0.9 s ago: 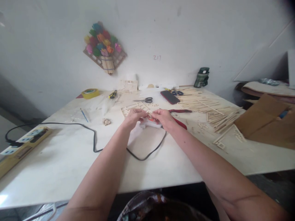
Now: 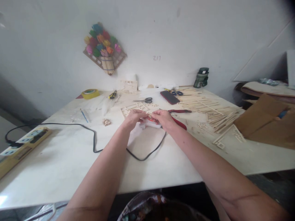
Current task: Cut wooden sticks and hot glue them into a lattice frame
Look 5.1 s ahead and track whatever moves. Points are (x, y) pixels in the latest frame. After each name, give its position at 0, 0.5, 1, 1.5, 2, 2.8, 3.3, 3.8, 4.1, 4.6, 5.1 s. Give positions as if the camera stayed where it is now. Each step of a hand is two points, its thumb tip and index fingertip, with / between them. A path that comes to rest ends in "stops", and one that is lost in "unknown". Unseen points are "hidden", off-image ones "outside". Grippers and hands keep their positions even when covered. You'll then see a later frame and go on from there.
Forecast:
red-handled pruning shears: (173, 114) (173, 114) (169, 114) (169, 113) (169, 104) (170, 94) (161, 97) (167, 96) (171, 95) (176, 92) (170, 100)
small wooden stick lattice piece: (149, 115) (145, 114) (143, 114) (143, 113) (142, 112) (142, 106) (146, 109) (149, 109) (148, 108) (148, 110) (150, 116)
left hand: (148, 114)/(148, 117) (145, 111)/(146, 114) (143, 110)/(144, 113) (143, 109)/(143, 111) (142, 108)/(142, 110) (142, 108)/(143, 109) (144, 110)/(146, 110) (148, 111)/(148, 110) (146, 110)/(147, 108) (146, 111)/(148, 110) (151, 115)/(151, 116)
right hand: (149, 114)/(151, 117) (155, 113)/(155, 113) (175, 120)/(174, 119) (174, 118)/(173, 114) (169, 108)/(170, 106) (168, 100)/(168, 99) (161, 103)/(156, 104) (159, 105)/(158, 102) (160, 108)/(156, 101) (161, 111)/(159, 95) (156, 110)/(157, 105)

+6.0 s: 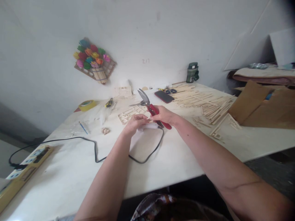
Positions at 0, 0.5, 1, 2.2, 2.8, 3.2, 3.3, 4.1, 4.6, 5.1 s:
red-handled pruning shears: (152, 109) (153, 108) (155, 105) (151, 109) (153, 108) (159, 108) (160, 110) stops
small wooden stick lattice piece: (149, 119) (149, 117) (150, 114) (149, 118) (148, 117) (137, 112) stops
left hand: (149, 121)/(148, 121) (145, 117)/(148, 119) (141, 111)/(147, 116) (148, 118)/(147, 120) (147, 115)/(146, 119) (136, 110)/(138, 112) stops
right hand: (150, 119)/(147, 112) (151, 117)/(149, 109) (152, 114)/(150, 106) (149, 117)/(147, 111) (151, 115)/(150, 113) (161, 116)/(156, 111) (164, 117)/(158, 111) stops

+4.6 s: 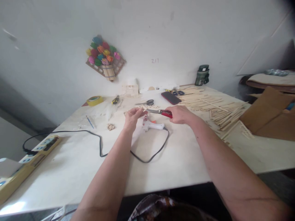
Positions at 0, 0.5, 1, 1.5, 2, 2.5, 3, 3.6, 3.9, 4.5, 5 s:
right hand: (171, 118)/(165, 113) (171, 118)/(165, 113) (170, 118)/(165, 112) (171, 118)/(166, 113) (171, 116)/(166, 114) (166, 115)/(164, 112) (167, 115)/(165, 111) (168, 116)/(165, 113) (167, 116)/(164, 113) (163, 118)/(163, 116) (163, 119)/(162, 118)

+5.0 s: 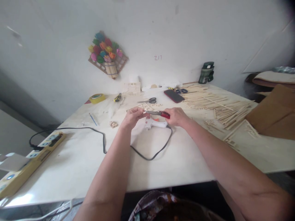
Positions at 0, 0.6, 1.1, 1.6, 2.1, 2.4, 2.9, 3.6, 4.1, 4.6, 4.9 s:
red-handled pruning shears: (164, 114) (164, 113) (174, 110) (174, 113) (180, 110) stops
small wooden stick lattice piece: (145, 111) (144, 111) (147, 111) (147, 109) (151, 109) (155, 110) (157, 112) (157, 117) (156, 115) (157, 114) (151, 111)
left hand: (144, 111)/(143, 112) (142, 109)/(142, 111) (145, 109)/(144, 111) (146, 107)/(146, 110) (150, 108)/(151, 112) (153, 109)/(153, 114) (156, 111)/(154, 116) (156, 115)/(154, 117) (154, 111)/(152, 114) (156, 115)/(155, 116) (151, 110)/(150, 112)
right hand: (166, 117)/(164, 116) (165, 117)/(164, 113) (171, 116)/(177, 112) (169, 117)/(174, 109) (160, 107)/(158, 110) (159, 110)/(156, 110) (159, 111)/(157, 113) (158, 115)/(158, 118) (158, 113)/(158, 115) stops

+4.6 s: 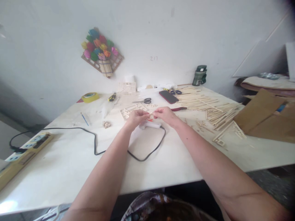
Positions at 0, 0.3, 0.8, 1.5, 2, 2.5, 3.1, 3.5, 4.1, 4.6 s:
white hot glue gun: (147, 124) (147, 124) (146, 123) (161, 102) (159, 105) (159, 105) (159, 105) (159, 105) (160, 105) (162, 103)
small wooden stick lattice piece: (151, 115) (145, 111) (135, 109) (139, 111) stops
left hand: (150, 115)/(149, 116) (145, 111)/(144, 112) (134, 106)/(134, 108) (140, 110)/(140, 111) stops
right hand: (153, 114)/(153, 117) (152, 115)/(152, 116) (151, 128)/(149, 122) (158, 105)/(157, 111) (155, 107)/(157, 115) (155, 107)/(159, 116) (154, 107)/(159, 115) (154, 107)/(160, 115) (154, 108)/(160, 115) (157, 105)/(162, 114)

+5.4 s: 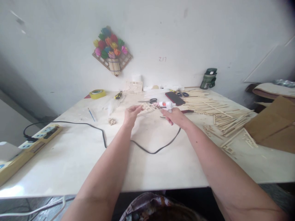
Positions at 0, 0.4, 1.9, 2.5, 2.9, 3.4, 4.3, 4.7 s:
white hot glue gun: (167, 106) (151, 120) (152, 124) stops
small wooden stick lattice piece: (144, 107) (145, 105) (156, 110) (156, 111) stops
left hand: (142, 106)/(143, 107) (144, 105)/(145, 106) (155, 111)/(154, 110) (155, 112)/(154, 111) (155, 113)/(154, 113) (155, 114)/(155, 113) (156, 113)/(155, 112) (158, 115)/(155, 111)
right hand: (160, 110)/(166, 117) (151, 124)/(154, 119) (158, 111)/(157, 109) (157, 111)/(156, 110) (157, 113)/(156, 111) stops

